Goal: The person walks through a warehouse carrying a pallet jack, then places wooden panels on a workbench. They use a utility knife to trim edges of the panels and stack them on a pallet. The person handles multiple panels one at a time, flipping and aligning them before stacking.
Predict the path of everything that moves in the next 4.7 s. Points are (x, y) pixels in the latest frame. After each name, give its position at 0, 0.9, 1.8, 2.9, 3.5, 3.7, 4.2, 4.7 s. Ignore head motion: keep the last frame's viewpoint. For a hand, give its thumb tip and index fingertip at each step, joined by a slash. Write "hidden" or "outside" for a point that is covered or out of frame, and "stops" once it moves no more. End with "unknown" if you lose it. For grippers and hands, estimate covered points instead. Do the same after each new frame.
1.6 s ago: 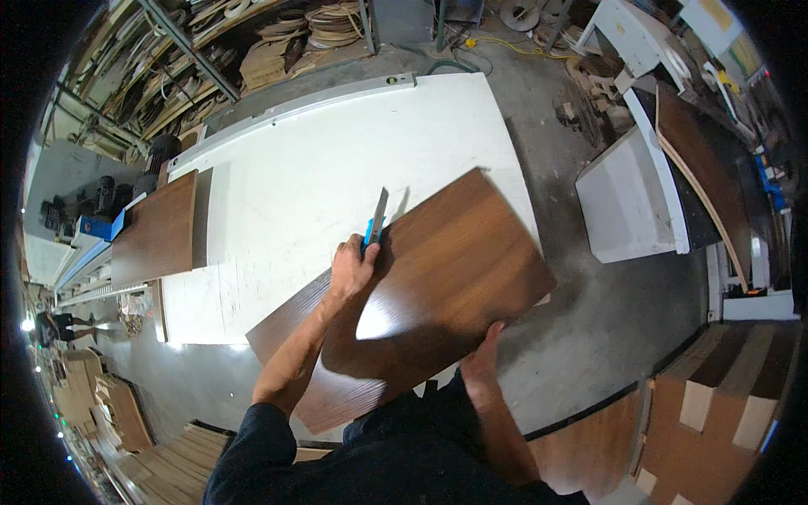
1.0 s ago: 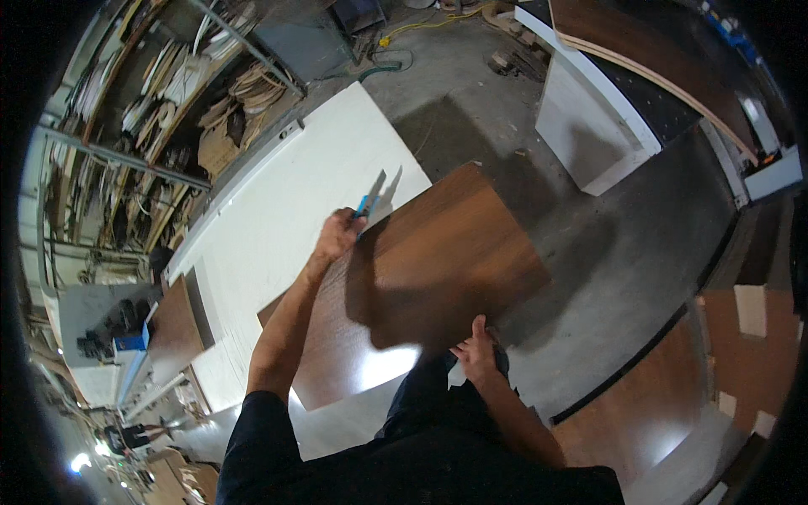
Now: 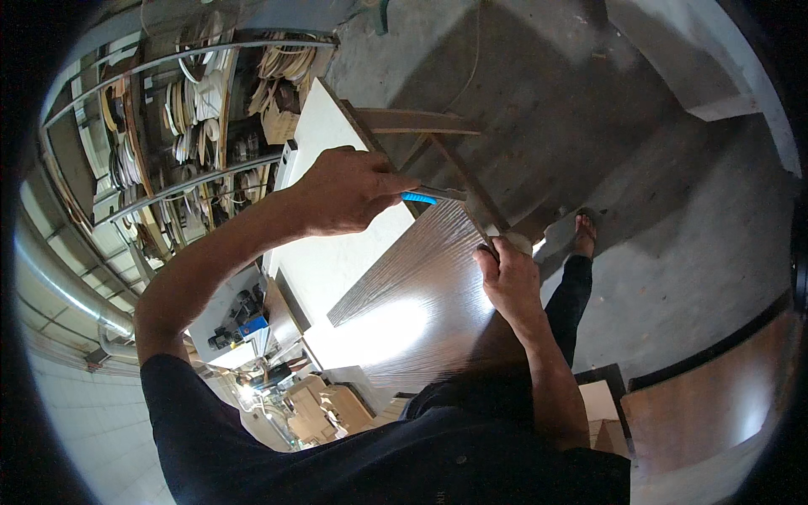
blue utility knife: (424, 196) (433, 180) (430, 176) (396, 181) (443, 181) (444, 182) (415, 177) (319, 142)
brown wood-grain panel: (423, 303) (423, 287) (422, 285) (418, 285) (427, 282) (427, 286) (417, 305) (414, 311)
left hand: (397, 204)/(409, 189) (415, 175)/(413, 174) (412, 175)/(423, 169) (385, 196)/(394, 183) (423, 189)/(428, 181) (422, 187)/(428, 179) (409, 163)/(410, 160) (328, 154)/(321, 145)
right hand: (480, 251)/(488, 249) (482, 254)/(494, 250) (490, 252)/(499, 243) (475, 216)/(476, 188) (477, 211)/(478, 193) (478, 210)/(480, 192) (483, 208)/(495, 187) (466, 198)/(466, 177)

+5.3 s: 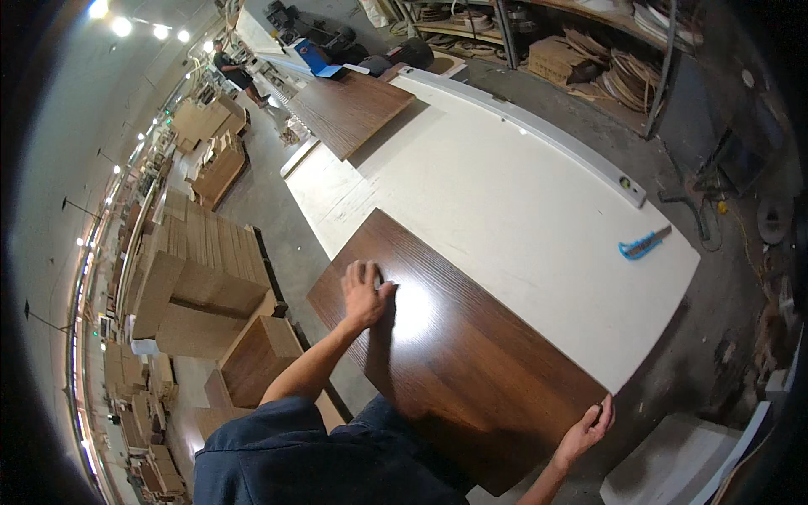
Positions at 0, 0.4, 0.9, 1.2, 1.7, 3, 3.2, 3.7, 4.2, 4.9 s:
brown wood-grain panel: (448, 353) (441, 307) (405, 277) (405, 277) (405, 277) hidden hidden hidden hidden hidden
brown wood-grain panel: (350, 111) (350, 111) (341, 135) (351, 190) (414, 271) (402, 273) (407, 279) (410, 279) (436, 290) (439, 303)
left hand: (392, 286)/(373, 263) (358, 196)/(340, 189) (353, 193)/(356, 193) (353, 288)/(363, 288) (395, 382)/(401, 389) (333, 254)/(340, 232) (334, 254)/(343, 230) (331, 253)/(341, 229) (315, 263)/(329, 228) (317, 261)/(331, 232)
right hand: (598, 406)/(610, 396) (581, 385)/(603, 381) (432, 184)/(461, 187) (458, 257)/(492, 253) (530, 361)/(562, 354) (474, 450)/(519, 448) (473, 449)/(513, 449) (478, 446)/(514, 438) (626, 244)/(655, 263) (668, 267)/(671, 246)

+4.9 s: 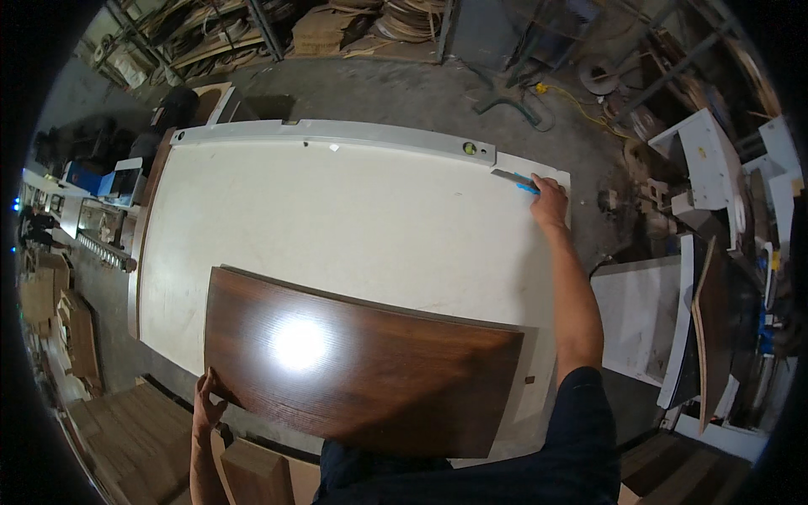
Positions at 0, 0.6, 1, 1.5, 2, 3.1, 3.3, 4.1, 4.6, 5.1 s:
blue utility knife: (521, 184) (544, 205) stops
brown wood-grain panel: (357, 370) (371, 340) (369, 316) (381, 319) (386, 314) (379, 329) (367, 329) (323, 329) (358, 381) (358, 381)
left hand: (226, 402)/(214, 369) (248, 393)/(231, 357) (242, 372)/(237, 355) (236, 375)/(234, 359) (236, 360)/(234, 336) (246, 405)/(238, 386) (242, 399)/(231, 378) (241, 396)/(230, 377) (218, 399)/(206, 375) (140, 286)/(146, 277)
right hand: (540, 197)/(534, 176) (503, 406)/(530, 391) (482, 443)/(513, 419) (480, 431)/(509, 404) (485, 430)/(513, 414) (499, 431)/(523, 407) (482, 424)/(505, 407) (294, 313)/(303, 286) (201, 230)/(210, 231) (277, 322)/(295, 313)

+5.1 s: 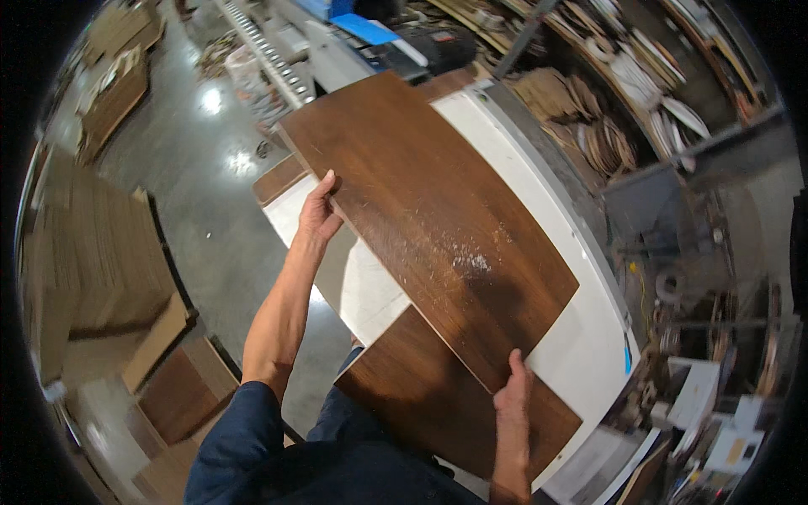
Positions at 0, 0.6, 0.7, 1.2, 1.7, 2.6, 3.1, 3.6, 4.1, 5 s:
brown wood-grain panel: (436, 227) (582, 499) outside (507, 457) (527, 474) (511, 456) (487, 431) (485, 410) (468, 410) (447, 395)
brown wood-grain panel: hidden hidden hidden hidden hidden (348, 196) (348, 196) (348, 196) (348, 196) (421, 153)
left hand: (335, 178)/(345, 173) (383, 249)/(384, 235) (371, 324)/(370, 306) (368, 417)/(367, 417) (317, 380)/(340, 351) (333, 382)/(355, 355) (352, 356)/(355, 347) (352, 357)/(355, 345) (351, 356)/(355, 342) (352, 369)/(351, 351)
right hand: (520, 346)/(517, 342) (556, 421)/(551, 412) (548, 446)/(537, 434) (520, 482)/(536, 474) (496, 489)/(523, 481) (507, 483)/(530, 475) (547, 454)/(548, 449) (553, 449)/(548, 446) (548, 447)/(550, 442) (450, 196)/(443, 200)

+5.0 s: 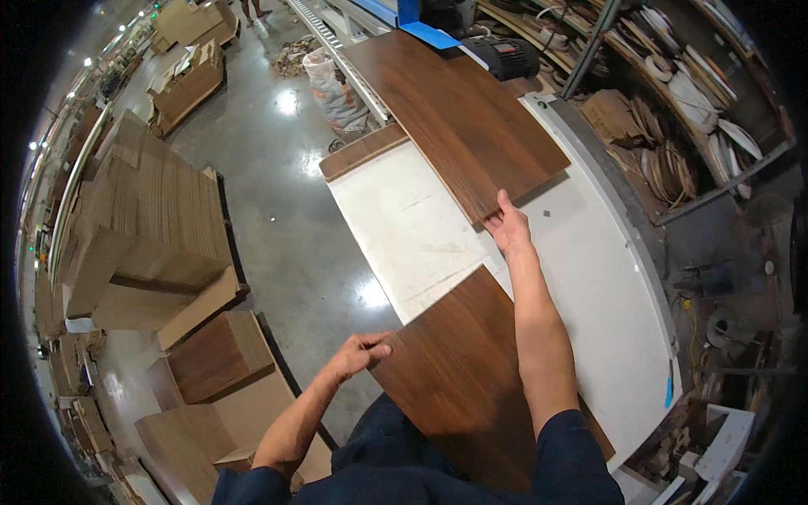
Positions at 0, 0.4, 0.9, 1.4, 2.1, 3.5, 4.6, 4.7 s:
brown wood-grain panel: (461, 120) (461, 113) (570, 384) (563, 481) (550, 504) outside (323, 494) (324, 496)
left hand: (391, 348)/(392, 333) (406, 214)/(406, 206) (436, 322)/(441, 315) (407, 414)/(402, 412) (370, 349)/(391, 320) (378, 328)/(382, 320) (411, 379)/(410, 371) (412, 379)/(411, 371)
right hand: (502, 192)/(496, 198) (531, 265)/(528, 264) (555, 471)/(543, 467) (548, 504)/outside outside/(551, 503) (576, 484)/(573, 481) (547, 311)/(545, 319) (546, 312)/(544, 319)

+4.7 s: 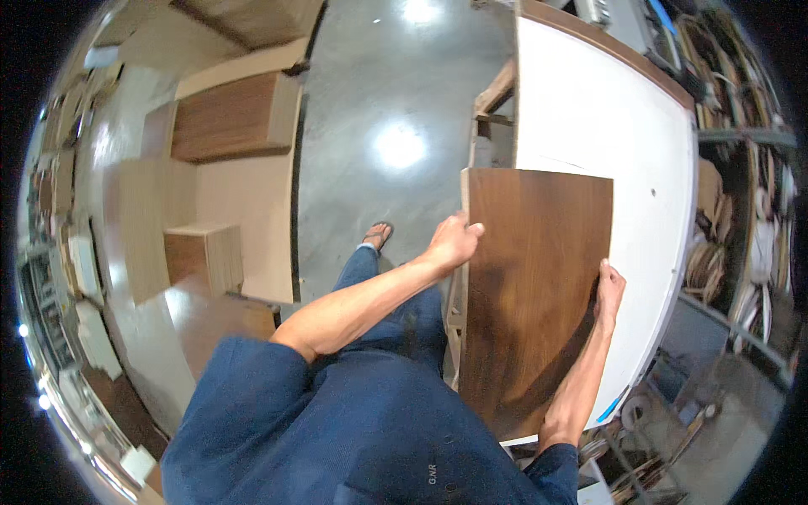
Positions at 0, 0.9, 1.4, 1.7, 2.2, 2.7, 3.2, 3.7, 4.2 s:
brown wood-grain panel: (537, 297) (518, 307) (494, 289) (496, 286) (491, 278) (395, 221) (262, 139) (249, 128) (256, 133)
left hand: (479, 228)/(474, 221) (493, 194)/(446, 181) (450, 207)/(432, 185) (455, 211)/(454, 187) (455, 207)/(461, 188) (320, 175)/(331, 163) (200, 152)/(205, 158) (199, 139)/(202, 144) (224, 151)/(232, 153)
right hand: (604, 260)/(595, 265) (540, 424)/(535, 418) (540, 336)/(533, 332) (542, 329)/(533, 325) (539, 317)/(531, 313) (490, 237)/(496, 246) (377, 89)/(395, 105) (344, 82)/(356, 95) (336, 81)/(351, 95)

